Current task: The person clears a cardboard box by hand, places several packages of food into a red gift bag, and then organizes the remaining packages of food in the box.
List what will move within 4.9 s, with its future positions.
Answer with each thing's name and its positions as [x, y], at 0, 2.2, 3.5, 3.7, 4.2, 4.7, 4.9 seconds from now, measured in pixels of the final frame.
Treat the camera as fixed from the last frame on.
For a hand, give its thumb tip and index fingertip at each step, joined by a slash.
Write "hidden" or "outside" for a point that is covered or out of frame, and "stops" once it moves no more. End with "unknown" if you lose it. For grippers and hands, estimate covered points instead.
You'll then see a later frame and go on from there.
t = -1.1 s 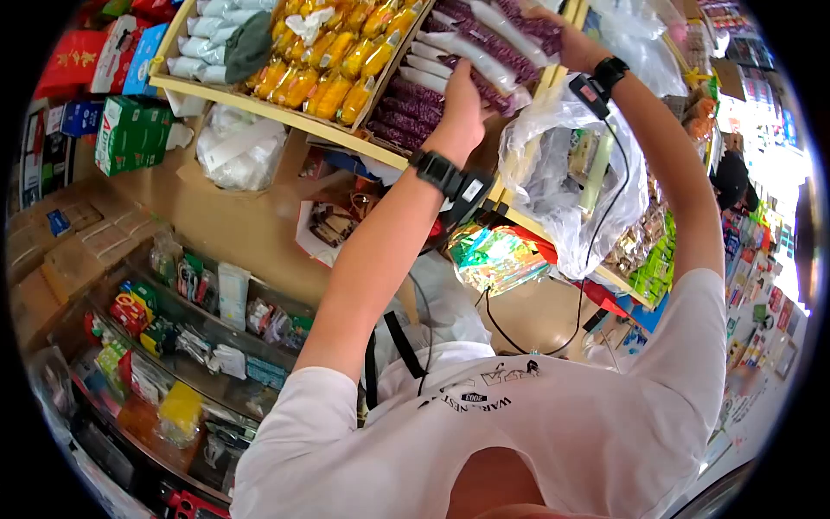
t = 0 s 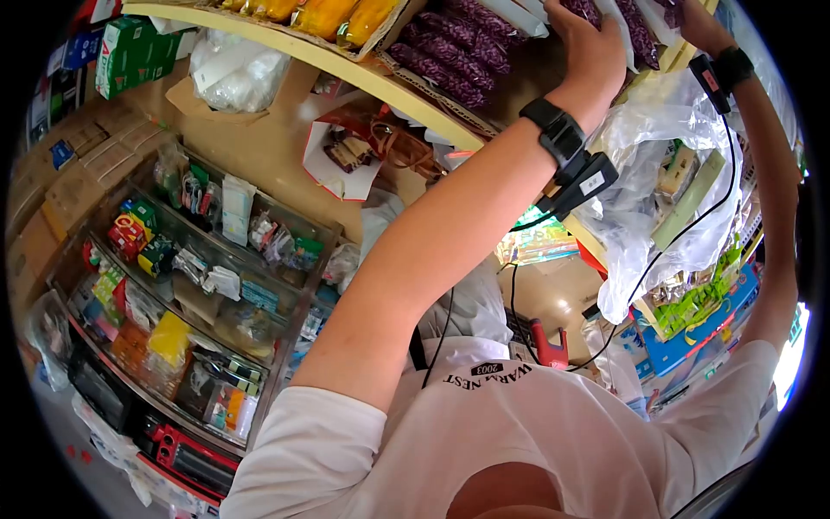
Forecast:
bunch of purple and white toast packets: [629, 23] outside stops
purple and white toast packet: hidden [552, 112] [529, 135] [512, 126] stops
purple and white toast packet: hidden hidden [631, 183] [623, 173] [599, 146] [554, 90] [599, 131]
left hand: [604, 15]/outside [542, 110]/[554, 82] [510, 123]/[518, 114] [514, 102]/[524, 100] [541, 90]/[545, 53] [517, 74]/[518, 26] [542, 107]/[565, 80]
right hand: outside [744, 85]/[711, 50] [644, 161]/[655, 129] [625, 145]/[652, 120] [575, 116]/[637, 112] [599, 130]/[651, 126] [602, 137]/[653, 127]

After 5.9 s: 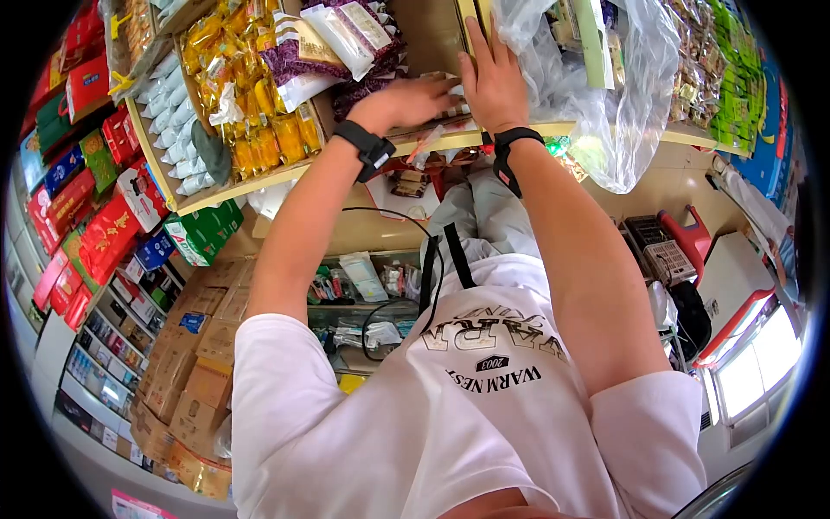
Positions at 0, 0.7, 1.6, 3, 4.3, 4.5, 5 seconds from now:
bunch of purple and white toast packets: [324, 47] [303, 48] [311, 59] [311, 59] [407, 19] [412, 26] [442, 40]
purple and white toast packet: [444, 99] [413, 104] stops
left hand: [450, 94]/[451, 76] [363, 42]/[384, 4] [441, 55]/[437, 9] [444, 110]/[429, 66] [401, 25]/outside [394, 36]/[396, 11] [419, 51]/[432, 31]
right hand: [463, 52]/[471, 16] [468, 56]/[471, 17] [468, 56]/[473, 17] [443, 78]/[434, 51] [445, 85]/[449, 79] stops

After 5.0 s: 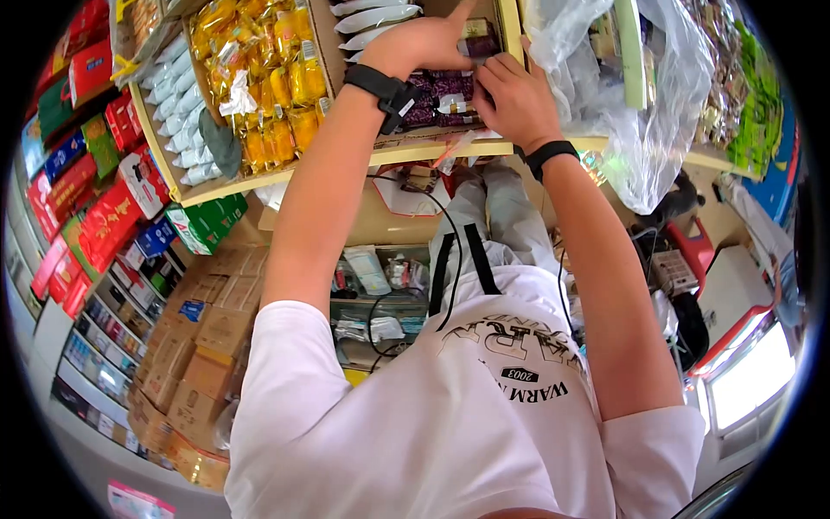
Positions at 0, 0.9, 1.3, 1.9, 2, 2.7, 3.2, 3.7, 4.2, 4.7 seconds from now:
bunch of purple and white toast packets: [475, 39] [480, 60] hidden hidden hidden hidden hidden hidden hidden hidden
handful of purple and cream toast packets: hidden hidden hidden hidden hidden hidden hidden hidden [407, 176] [393, 195]
left hand: [453, 49]/[466, 29] [475, 39]/[466, 45] [481, 48]/[476, 52] [376, 133]/[381, 130] [358, 176]/[372, 182] [406, 170]/[392, 164] [416, 154]/[402, 151] [421, 153]/[402, 151] [408, 173]/[394, 180] [394, 195]/[387, 197]
right hand: [479, 86]/[482, 78] [482, 87]/[476, 57] [480, 86]/[471, 59] [474, 90]/[465, 65] [476, 89]/[466, 65] [494, 72]/[494, 46] [672, 65]/[688, 44] [616, 51]/[624, 27] [520, 54]/[518, 29] [509, 57]/[509, 37]

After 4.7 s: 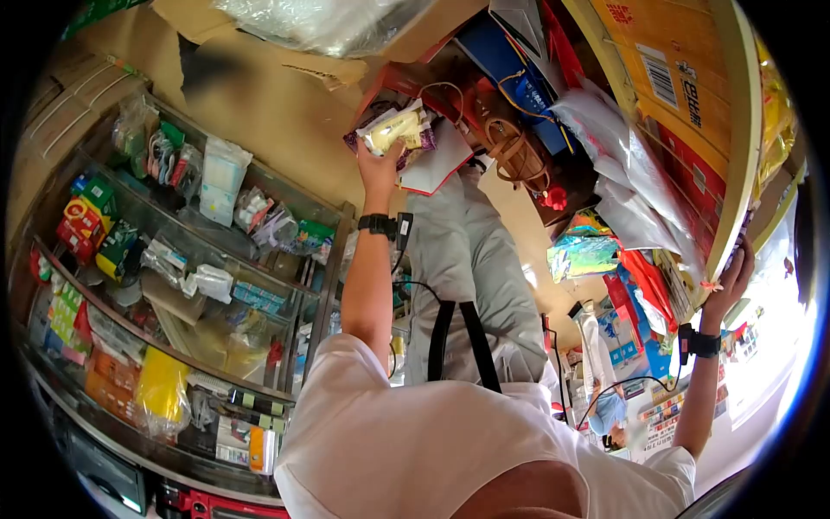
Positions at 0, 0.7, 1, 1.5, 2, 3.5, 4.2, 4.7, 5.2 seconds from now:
handful of purple and cream toast packets: [393, 132] [407, 260] [473, 327] [551, 335] [586, 344] [793, 247] [754, 171] [768, 217] [758, 183]
left hand: [401, 135]/[375, 125] [389, 308]/[344, 257] [428, 393]/[403, 352] [490, 410]/[484, 366] [583, 406]/[536, 270] unknown
right hand: [741, 252]/[742, 233] [736, 276]/[742, 256] [643, 268]/[585, 245] [612, 311]/[637, 255] [613, 326]/[637, 282] [742, 262]/[757, 255] [747, 258]/[762, 247] [743, 249]/[754, 236] [740, 247]/[748, 233]

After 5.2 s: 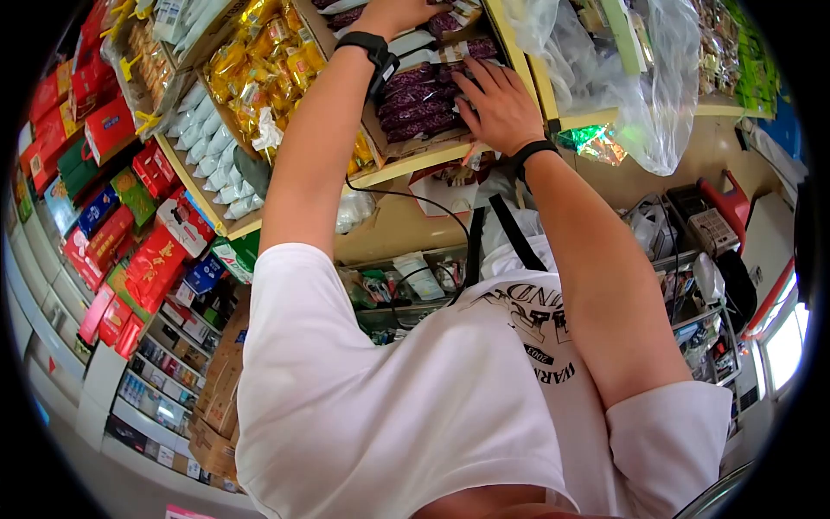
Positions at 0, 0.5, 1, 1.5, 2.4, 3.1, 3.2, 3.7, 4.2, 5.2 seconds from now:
handful of purple and cream toast packets: [434, 29] [452, 16] [464, 13] [459, 20] stops
left hand: [446, 5]/outside [459, 23]/outside [477, 21]/outside [446, 32]/[457, 13] [447, 21]/outside [452, 23]/outside [455, 13]/outside [437, 1]/outside outside outside

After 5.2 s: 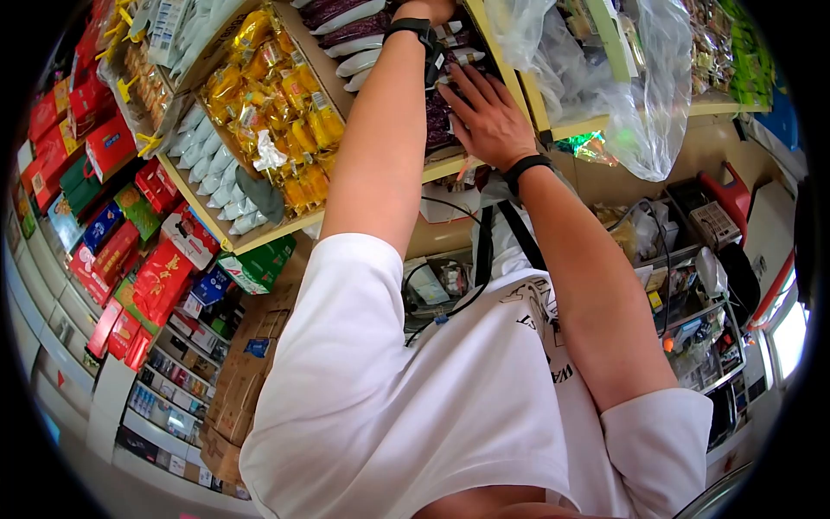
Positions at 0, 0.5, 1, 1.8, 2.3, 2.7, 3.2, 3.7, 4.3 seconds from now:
left hand: outside/[441, 1] outside/[444, 1] [387, 106]/[379, 76] [454, 211]/[451, 215] [457, 223]/[451, 223] [439, 223]/[425, 223] [457, 182]/[450, 183] [441, 194]/[439, 194] [446, 164]/[436, 163]
right hand: [456, 110]/[446, 82] [455, 110]/[446, 83] [457, 119]/[449, 95] [458, 211]/[463, 205] [459, 168]/[460, 160] [469, 169]/[468, 164] [472, 179]/[468, 177] [469, 177]/[465, 173] [476, 176]/[469, 176]

